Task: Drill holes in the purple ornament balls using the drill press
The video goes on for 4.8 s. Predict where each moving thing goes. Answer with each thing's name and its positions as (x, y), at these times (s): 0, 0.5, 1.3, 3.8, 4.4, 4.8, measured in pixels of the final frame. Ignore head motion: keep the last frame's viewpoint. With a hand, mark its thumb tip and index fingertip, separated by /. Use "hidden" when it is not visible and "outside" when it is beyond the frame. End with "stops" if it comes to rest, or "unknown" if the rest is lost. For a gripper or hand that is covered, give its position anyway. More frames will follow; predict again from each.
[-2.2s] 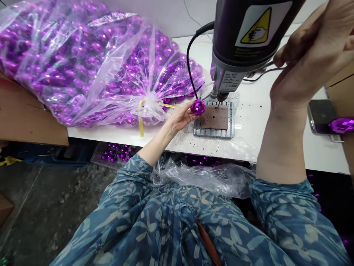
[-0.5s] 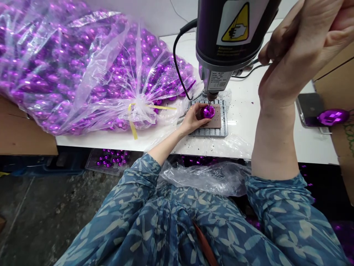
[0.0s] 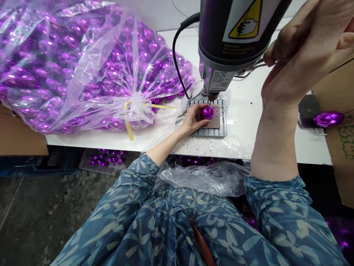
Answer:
purple ornament ball: hidden hidden hidden (185, 108) (198, 108) (205, 108)
drill press lever with red knob: (269, 58) (264, 65) (256, 76) (274, 46) stops
left hand: (211, 121)/(207, 106) (211, 118)/(207, 107) (211, 118)/(208, 106) (182, 102)/(185, 106) (199, 110)/(197, 99) (207, 114)/(204, 102)

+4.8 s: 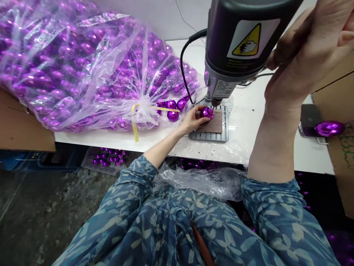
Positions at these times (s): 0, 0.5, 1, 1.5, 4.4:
purple ornament ball: (173, 115) (173, 115) (173, 115) (173, 115) (196, 115)
drill press lever with red knob: (271, 63) (266, 71) (261, 78) (257, 84) hidden
left hand: (209, 119)/(207, 107) (212, 125)/(210, 111) (214, 122)/(209, 111) (213, 122)/(210, 111) (194, 111)/(194, 108)

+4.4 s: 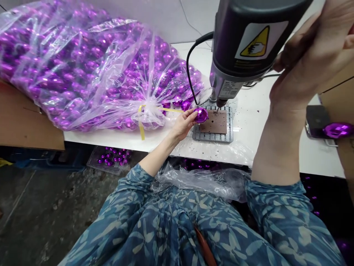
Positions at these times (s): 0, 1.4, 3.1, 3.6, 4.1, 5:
purple ornament ball: (201, 115) (215, 118) hidden hidden hidden hidden
purple ornament ball: (186, 106) (186, 106) (186, 106) (186, 101) (189, 106) (214, 116)
drill press lever with red knob: hidden (266, 82) hidden hidden hidden (281, 58)
left hand: (199, 112)/(199, 109) (218, 125)/(213, 113) (196, 182)/(201, 176) (188, 106)/(189, 99) (184, 102)/(184, 97) (214, 123)/(211, 109)

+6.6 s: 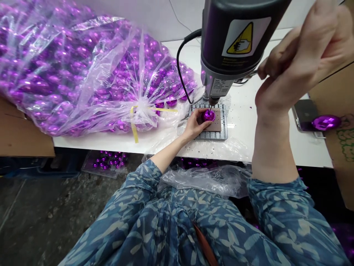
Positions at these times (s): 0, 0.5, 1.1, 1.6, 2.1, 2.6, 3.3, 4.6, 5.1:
purple ornament ball: (171, 103) (171, 103) (171, 103) (171, 103) (171, 103) (171, 96) (198, 111) (209, 116) (209, 116)
drill press lever with red knob: (261, 71) (253, 81) (252, 83) hidden hidden hidden hidden hidden (257, 76)
left hand: (214, 122)/(208, 111) (214, 122)/(208, 111) (212, 122)/(207, 111) (211, 120)/(205, 112) (193, 176)/(196, 168) (178, 102)/(179, 94) (199, 113)/(194, 107) (211, 123)/(209, 110) (211, 123)/(209, 110)
right hand: outside/(288, 54) (297, 68)/(270, 97) (270, 98)/(266, 110) outside outside/(295, 10) outside/(305, 11) outside outside (313, 38)/(279, 79)

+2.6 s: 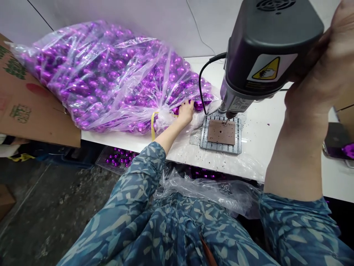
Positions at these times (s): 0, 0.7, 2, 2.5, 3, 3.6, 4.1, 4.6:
purple ornament ball: (187, 106) (212, 123) (223, 129) (223, 129) (223, 129) (223, 129) (214, 133) hidden
drill press lever with red knob: hidden hidden hidden (278, 99) (273, 101) (272, 104) (287, 78) (284, 79)
left hand: (192, 112)/(195, 105) (213, 125)/(208, 118) (224, 136)/(223, 123) (224, 136)/(223, 123) (224, 136)/(223, 123) (225, 137)/(223, 123) (217, 140)/(214, 127) (198, 187)/(207, 183)
right hand: outside/(330, 47) outside/(334, 37) outside/(340, 37) (338, 74)/(302, 104) (313, 104)/(300, 123) (301, 114)/(289, 126) outside/(327, 36) outside/(321, 38)

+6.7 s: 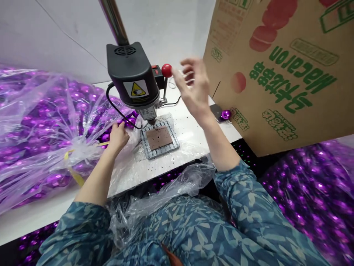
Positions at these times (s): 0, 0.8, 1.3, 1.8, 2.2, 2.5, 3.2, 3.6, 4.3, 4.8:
purple ornament ball: hidden hidden (226, 146) (175, 150) (172, 151) (168, 153) (165, 154) (151, 152) (131, 145) (132, 144)
left hand: (126, 133)/(125, 123) (139, 149)/(144, 144) (182, 165)/(182, 153) (166, 149)/(173, 143) (165, 148)/(170, 145) (163, 153)/(166, 143) (161, 154)/(161, 148) (144, 146)/(153, 149) (123, 144)/(128, 140) (127, 141)/(130, 139)

